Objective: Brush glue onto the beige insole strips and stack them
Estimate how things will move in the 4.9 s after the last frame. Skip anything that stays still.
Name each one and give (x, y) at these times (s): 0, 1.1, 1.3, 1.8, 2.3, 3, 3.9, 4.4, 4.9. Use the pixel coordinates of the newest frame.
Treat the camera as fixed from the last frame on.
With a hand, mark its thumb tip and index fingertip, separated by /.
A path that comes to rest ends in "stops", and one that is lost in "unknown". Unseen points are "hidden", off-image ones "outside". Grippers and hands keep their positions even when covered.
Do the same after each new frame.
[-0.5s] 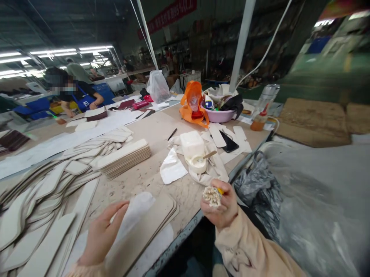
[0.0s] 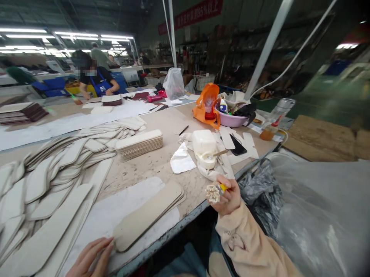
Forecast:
yellow-handled glue brush: (219, 190) (141, 211) (159, 199) (182, 184) (143, 221) (179, 193) (161, 215) (146, 218) (143, 216)
right hand: (225, 179)/(224, 188) (137, 208)/(140, 212) (154, 196)/(157, 200) (176, 182)/(180, 184) (139, 217)/(143, 221) (172, 194)/(173, 192) (155, 217)/(158, 215) (143, 214)/(145, 217) (138, 213)/(141, 218)

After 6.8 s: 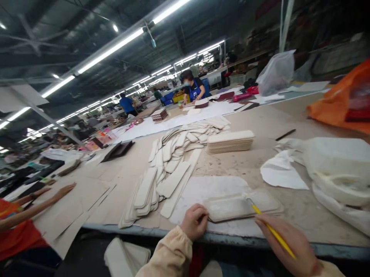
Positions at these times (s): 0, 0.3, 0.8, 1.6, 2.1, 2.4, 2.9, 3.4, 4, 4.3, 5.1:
yellow-handled glue brush: (268, 225) (288, 214) (291, 215) (295, 216) (296, 208) (277, 191) (268, 189) (256, 191) (257, 206) (283, 202) (316, 205)
beige insole base strip: (240, 206) (240, 206) (240, 206) (240, 206) (240, 206) hidden hidden hidden hidden hidden (251, 215)
cream insole strip: (175, 178) (175, 178) (177, 177) (240, 237) (251, 233) (238, 206) (235, 204) (232, 207) (237, 206) (238, 205) (256, 215)
left hand: (206, 215)/(209, 215) (182, 190)/(180, 184) (175, 188)/(173, 184) (218, 244)/(220, 253) (224, 239)/(221, 225) (215, 208)/(208, 200) (213, 205)/(207, 198) (213, 205)/(209, 201) (214, 205)/(209, 201) (214, 204)/(208, 201) (225, 219)/(220, 215)
right hand: (263, 227)/(258, 218) (284, 216)/(281, 208) unknown

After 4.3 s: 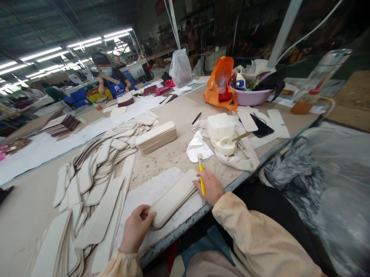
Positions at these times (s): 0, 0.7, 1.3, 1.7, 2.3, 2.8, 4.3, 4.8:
yellow-handled glue brush: (202, 175) (214, 169) (216, 174) (215, 175) (219, 170) (217, 171) (178, 120) (173, 124)
beige insole base strip: hidden (185, 206) (213, 223) (214, 223) (211, 218) (203, 223) hidden hidden
cream insole strip: (174, 198) (181, 203) (204, 218) (206, 218) (204, 211) (198, 217) (155, 133) (152, 133)
left hand: (155, 211)/(150, 210) (160, 226)/(157, 223) (209, 241)/(213, 241) (210, 242)/(215, 242) (208, 250)/(209, 240) (196, 251)/(200, 242) (136, 136)/(134, 136) (138, 145)/(132, 135)
right hand: (196, 181)/(195, 178) (202, 173)/(210, 168) (203, 175)/(213, 173) (204, 174)/(212, 174) (207, 171)/(217, 168) (204, 171)/(214, 170) (173, 123)/(175, 121) (166, 125)/(170, 124)

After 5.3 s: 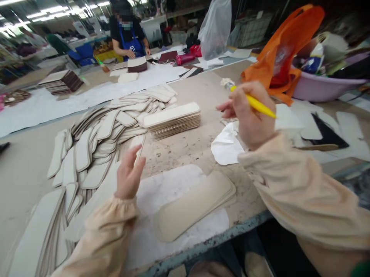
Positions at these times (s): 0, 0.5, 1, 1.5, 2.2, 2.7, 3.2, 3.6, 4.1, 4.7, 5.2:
yellow-handled glue brush: (247, 99) outside (322, 152) (349, 151) (327, 149) (356, 164) (330, 205) (189, 228) (187, 214) (242, 179) (189, 226)
left hand: (146, 167)/(143, 154) (170, 236)/(163, 211) (170, 234)/(166, 212) (168, 234)/(165, 213) (169, 235)/(165, 213) (169, 234)/(161, 211) (169, 241)/(149, 210) (169, 241)/(147, 212) (169, 239)/(150, 210) (169, 235)/(152, 209) (169, 238)/(152, 209)
right hand: (238, 93)/(230, 96) outside (317, 145)/(299, 151) (339, 142)/(318, 157) (331, 137)/(313, 144) (349, 150)/(327, 153) (326, 196)/(306, 193) (180, 226)/(180, 225) (179, 211)/(182, 217) (235, 176)/(233, 181) (182, 224)/(183, 226)

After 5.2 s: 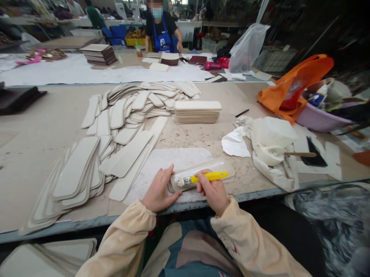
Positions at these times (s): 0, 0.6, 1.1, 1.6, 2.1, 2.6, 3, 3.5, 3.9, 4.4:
yellow-handled glue brush: (202, 178) (225, 172) (249, 164) (239, 164) (266, 161) (271, 163) (274, 165) (272, 165) (272, 165) (267, 164)
cream insole strip: (131, 153) (131, 153) (131, 153) (131, 153) (131, 153) (131, 151) (132, 150) (130, 151) (128, 149) (173, 171)
left hand: (178, 192)/(174, 165) (179, 191)/(175, 166) (178, 190)/(175, 166) (177, 190)/(175, 167) (175, 188)/(171, 167) (124, 167)/(122, 165) (120, 165)/(120, 160) (119, 164)/(119, 167) (113, 157)/(114, 155) (154, 175)/(155, 173)
right hand: (199, 173)/(196, 179) (221, 167)/(221, 181) (245, 159)/(241, 166) (236, 160)/(233, 168) (273, 156)/(264, 158) unknown

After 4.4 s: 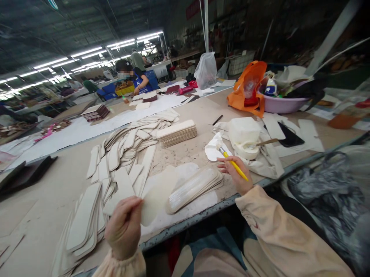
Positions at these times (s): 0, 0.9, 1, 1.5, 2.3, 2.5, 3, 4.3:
yellow-handled glue brush: (233, 163) (214, 163) (213, 163) (210, 167) (191, 192) (200, 186) (213, 169) (230, 159)
cream insole strip: (157, 195) (190, 183) (190, 183) (188, 187) (189, 190) (190, 191) (190, 189) (203, 189)
left hand: (139, 203)/(139, 202) (171, 193)/(168, 188) (171, 194)/(168, 189) (170, 197)/(169, 191) (170, 196)/(170, 195) (170, 196)/(170, 195) (170, 196)/(171, 194) (202, 179)/(202, 181)
right hand: (226, 164)/(224, 161) (205, 168)/(208, 160) (205, 170)/(207, 161) (204, 172)/(205, 165) (187, 200)/(187, 194) (194, 193)/(195, 186) (207, 174)/(208, 169) (219, 165)/(226, 162)

